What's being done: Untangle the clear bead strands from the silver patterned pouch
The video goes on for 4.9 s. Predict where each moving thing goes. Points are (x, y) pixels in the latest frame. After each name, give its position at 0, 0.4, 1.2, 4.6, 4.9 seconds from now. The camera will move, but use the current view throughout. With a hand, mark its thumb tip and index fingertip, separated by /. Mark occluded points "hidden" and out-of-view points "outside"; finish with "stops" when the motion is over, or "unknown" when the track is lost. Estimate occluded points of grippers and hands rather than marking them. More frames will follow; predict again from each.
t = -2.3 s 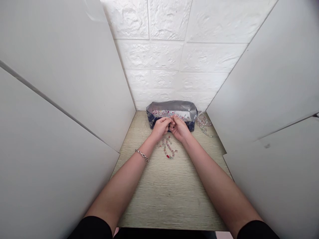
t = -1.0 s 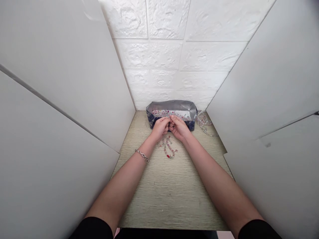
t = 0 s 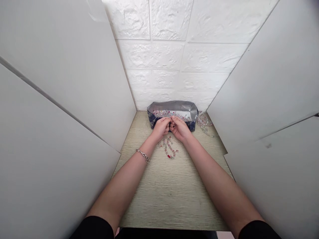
right hand: (172, 117)/(173, 118) (173, 117)/(173, 116) (175, 119)/(174, 122) (162, 166)/(158, 168) (164, 169)/(159, 171)

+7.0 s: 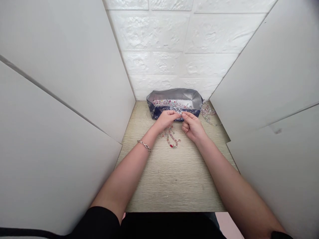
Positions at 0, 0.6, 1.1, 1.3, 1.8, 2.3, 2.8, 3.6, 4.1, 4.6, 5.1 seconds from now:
left hand: (182, 115)/(179, 119) (182, 114)/(179, 118) (182, 114)/(179, 118) (182, 115)/(179, 118) (182, 115)/(179, 119) (181, 113)/(180, 118) (181, 111)/(179, 118) (176, 108)/(176, 110) (175, 108)/(174, 111) stops
right hand: (183, 115)/(183, 114) (183, 114)/(183, 114) (182, 115)/(183, 114) (182, 114)/(183, 113) (182, 114)/(183, 114) (181, 115)/(183, 115) (180, 111)/(181, 114) (177, 104)/(178, 109) (178, 115)/(183, 110) (180, 108)/(182, 107) (178, 113)/(175, 106)

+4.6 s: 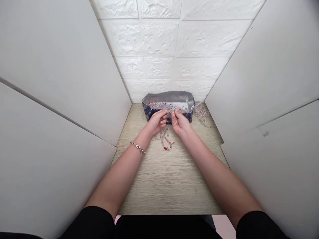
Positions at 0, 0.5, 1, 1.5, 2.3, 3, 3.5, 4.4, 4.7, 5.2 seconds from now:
right hand: (175, 111)/(176, 110) (173, 116)/(170, 109) (169, 116)/(169, 111) (172, 113)/(171, 112) (172, 111)/(174, 115) (173, 109)/(172, 112) (171, 112)/(170, 113) stops

